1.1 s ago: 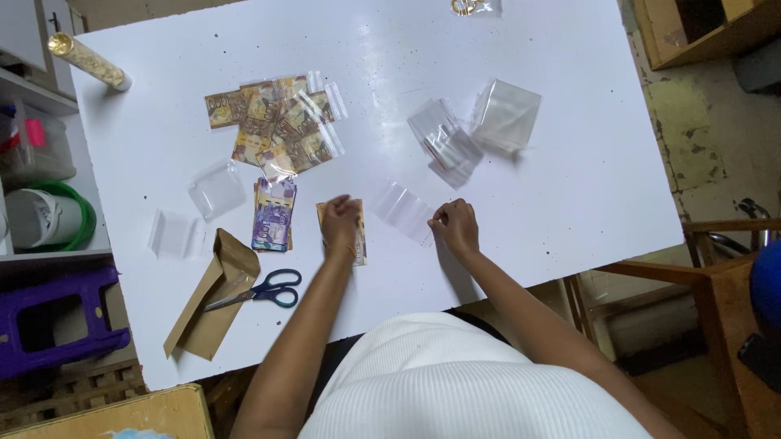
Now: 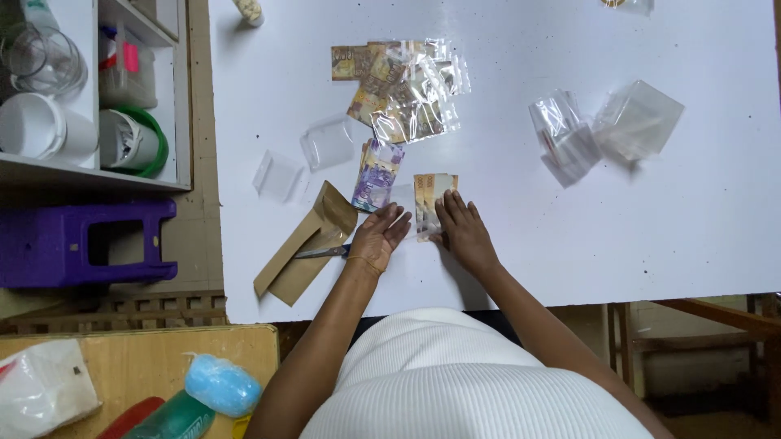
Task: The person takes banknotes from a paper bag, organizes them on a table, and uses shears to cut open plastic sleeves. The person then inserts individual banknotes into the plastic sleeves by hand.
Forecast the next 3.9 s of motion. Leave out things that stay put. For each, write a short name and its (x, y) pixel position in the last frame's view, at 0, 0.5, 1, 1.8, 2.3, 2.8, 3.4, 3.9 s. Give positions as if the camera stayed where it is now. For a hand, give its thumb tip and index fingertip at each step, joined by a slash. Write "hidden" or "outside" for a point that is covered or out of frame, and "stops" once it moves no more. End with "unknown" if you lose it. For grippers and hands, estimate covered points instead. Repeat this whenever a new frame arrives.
clear plastic sleeve: (395, 210) (402, 196) (435, 194) (469, 200) (472, 188) (492, 187) (528, 183) (518, 192)
brown and yellow banknote: (437, 202) (489, 216) (498, 228) (516, 221) (534, 230) (519, 208) (533, 219) (532, 229)
left hand: (395, 210)/(394, 206) (407, 203)/(406, 190) (434, 196)/(436, 190) (459, 193)/(459, 189) (470, 180)/(469, 179) (504, 180)/(496, 180) (509, 192)/(502, 183) (516, 197)/(521, 190)
right hand: (432, 236)/(436, 202) (493, 221)/(495, 220) (516, 226)/(521, 218) (521, 220)/(537, 204) (536, 219)/(540, 211) (545, 216)/(548, 211) (553, 213)/(553, 208) (548, 226)/(550, 219)

